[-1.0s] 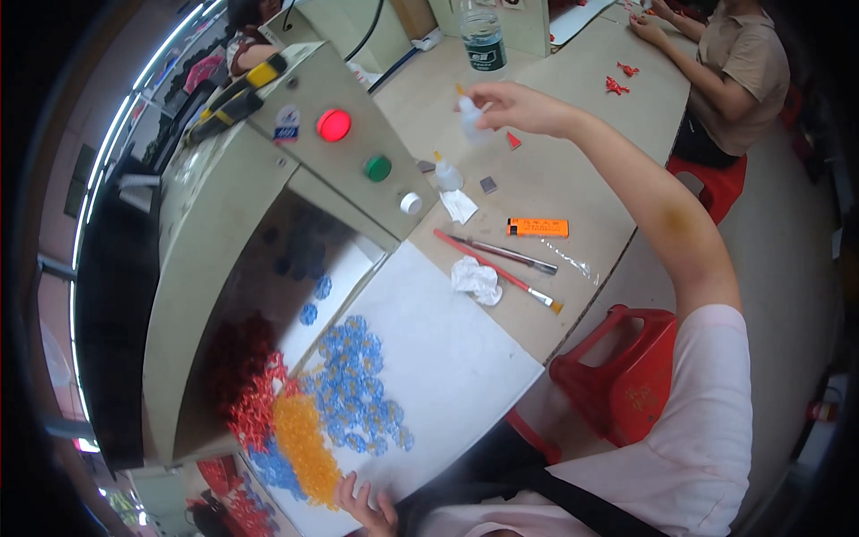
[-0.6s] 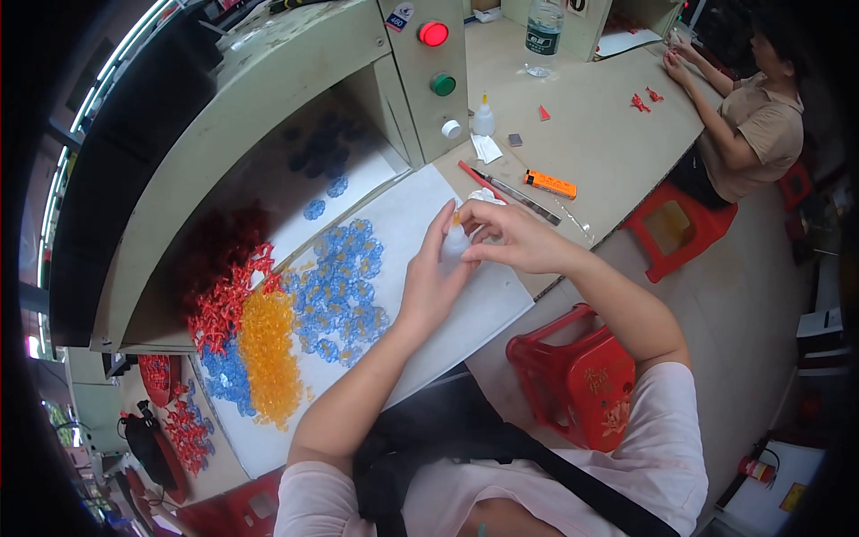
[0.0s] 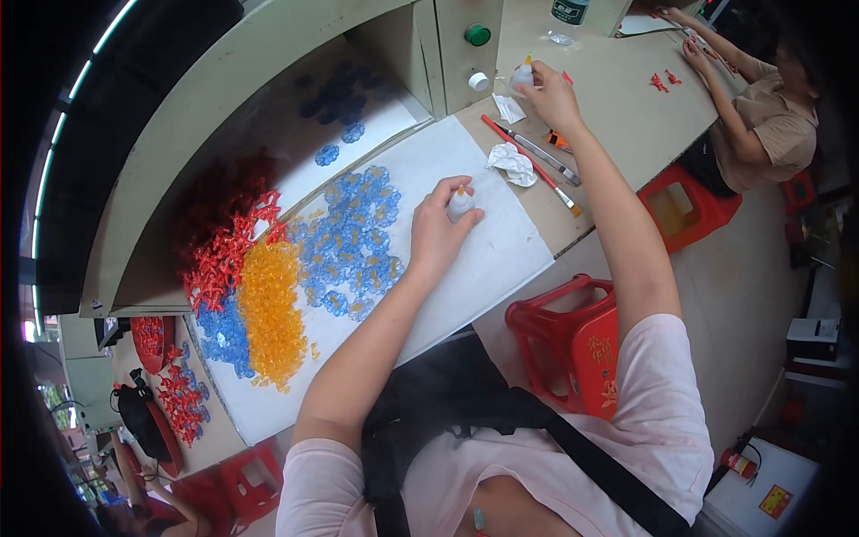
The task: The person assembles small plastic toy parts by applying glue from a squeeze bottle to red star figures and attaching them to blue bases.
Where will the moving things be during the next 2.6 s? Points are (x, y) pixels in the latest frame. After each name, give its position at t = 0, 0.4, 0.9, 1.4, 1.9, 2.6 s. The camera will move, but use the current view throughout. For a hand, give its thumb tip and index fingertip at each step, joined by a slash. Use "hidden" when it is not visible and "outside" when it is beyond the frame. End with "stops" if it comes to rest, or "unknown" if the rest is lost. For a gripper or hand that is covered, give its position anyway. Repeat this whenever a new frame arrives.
small glue squeeze bottle with yellow tip: (460, 204) (457, 210) (452, 220) stops
small glue squeeze bottle with yellow tip: (523, 79) (492, 245) (369, 268) (386, 294) (486, 315) (469, 383)
yellow and black pliers: outside outside outside (572, 60) (540, 339) (536, 384)
left hand: (476, 217)/(467, 188) (500, 273)/(473, 206) (386, 281)/(391, 254) (400, 312)/(411, 278) (497, 336)/(493, 314) (490, 405)/(486, 394)
right hand: (513, 90)/(522, 75) (497, 265)/(496, 224) outside (550, 108)/(539, 96) (553, 403)/(529, 355) (559, 432)/(536, 394)

